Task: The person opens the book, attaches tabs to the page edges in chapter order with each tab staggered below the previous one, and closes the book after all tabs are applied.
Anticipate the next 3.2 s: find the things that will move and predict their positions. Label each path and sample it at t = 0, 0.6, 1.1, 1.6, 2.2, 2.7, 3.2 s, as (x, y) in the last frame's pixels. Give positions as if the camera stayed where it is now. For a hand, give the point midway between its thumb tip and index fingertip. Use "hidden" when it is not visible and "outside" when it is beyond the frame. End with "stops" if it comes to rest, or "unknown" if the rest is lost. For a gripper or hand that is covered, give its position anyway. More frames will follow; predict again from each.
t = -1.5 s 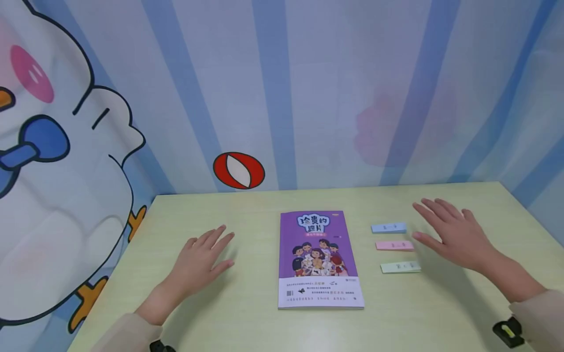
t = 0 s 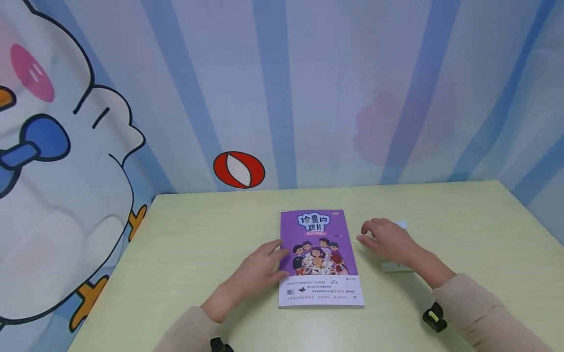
left hand: (288, 255) (302, 262) (307, 266) (307, 266) (307, 266) (306, 266) (311, 264)
right hand: (353, 232) (346, 235) (343, 237) (344, 238) (344, 236) (342, 236) (340, 228)

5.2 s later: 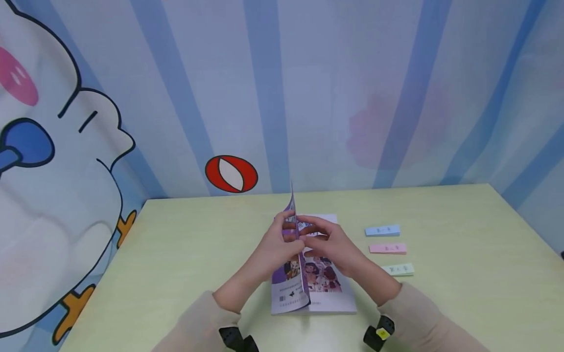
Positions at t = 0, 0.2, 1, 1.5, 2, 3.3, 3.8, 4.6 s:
purple illustrated book: (307, 259) (304, 260) (285, 258) (278, 259) stops
left hand: (299, 221) (293, 221) (241, 224) (220, 235) (214, 248) (264, 241) unknown
right hand: (297, 223) (292, 226) (266, 256) (261, 277) (262, 289) (264, 293) (264, 294) (293, 272)

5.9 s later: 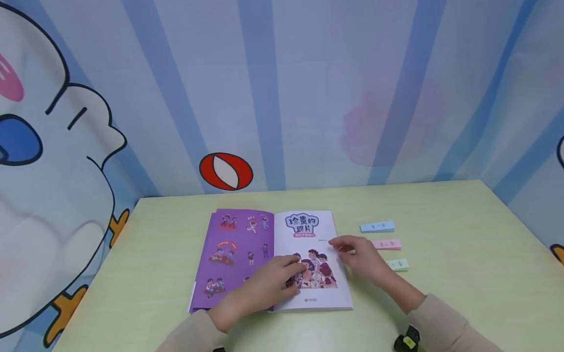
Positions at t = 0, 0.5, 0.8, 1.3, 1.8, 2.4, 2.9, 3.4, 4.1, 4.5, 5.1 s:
left hand: (302, 269) (305, 275) (306, 280) (299, 276) (297, 275) (297, 274) (295, 276) (297, 279) (302, 287) (305, 291) (292, 267)

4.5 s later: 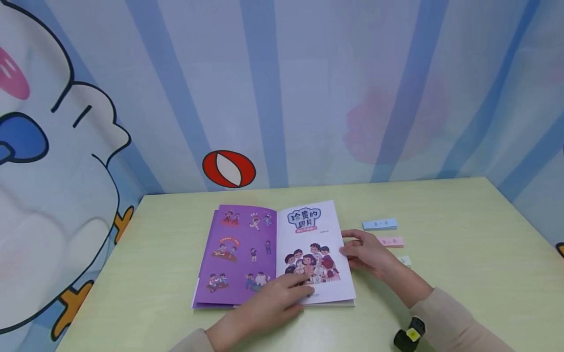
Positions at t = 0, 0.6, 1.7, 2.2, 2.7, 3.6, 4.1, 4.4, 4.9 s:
left hand: (308, 287) (294, 264) (306, 254) (316, 240) (313, 224) (295, 224) (271, 225) (250, 228) (219, 243)
right hand: (334, 236) (333, 230) (326, 221) (321, 218) (313, 214) (295, 226) (280, 243) (270, 258) (267, 287)

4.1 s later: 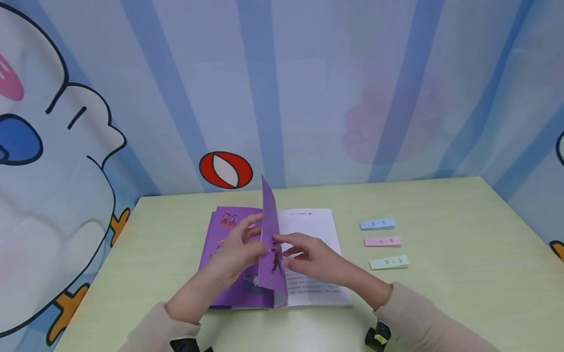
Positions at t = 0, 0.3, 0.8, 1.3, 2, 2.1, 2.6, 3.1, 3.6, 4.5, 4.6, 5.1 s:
left hand: (268, 226) (248, 229) (217, 245) (216, 255) (271, 253) (275, 251) (278, 229) (276, 224) (275, 223) (277, 218) (278, 217) (286, 217)
right hand: (277, 244) (268, 259) (265, 288) (267, 299) (269, 301) (269, 302) (269, 303) (265, 314) (265, 314) (279, 278) (284, 272) (309, 250)

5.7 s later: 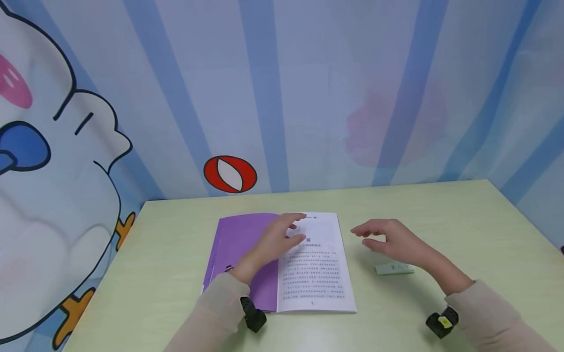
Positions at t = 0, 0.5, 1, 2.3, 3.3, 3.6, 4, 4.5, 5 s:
left hand: (303, 222) (313, 224) (325, 223) (349, 225) (360, 223) (362, 225) (364, 229) (362, 228) (355, 226)
right hand: (350, 233) (364, 227) (373, 222) (382, 218) (379, 224) (378, 227) (379, 229) (378, 226) (371, 224)

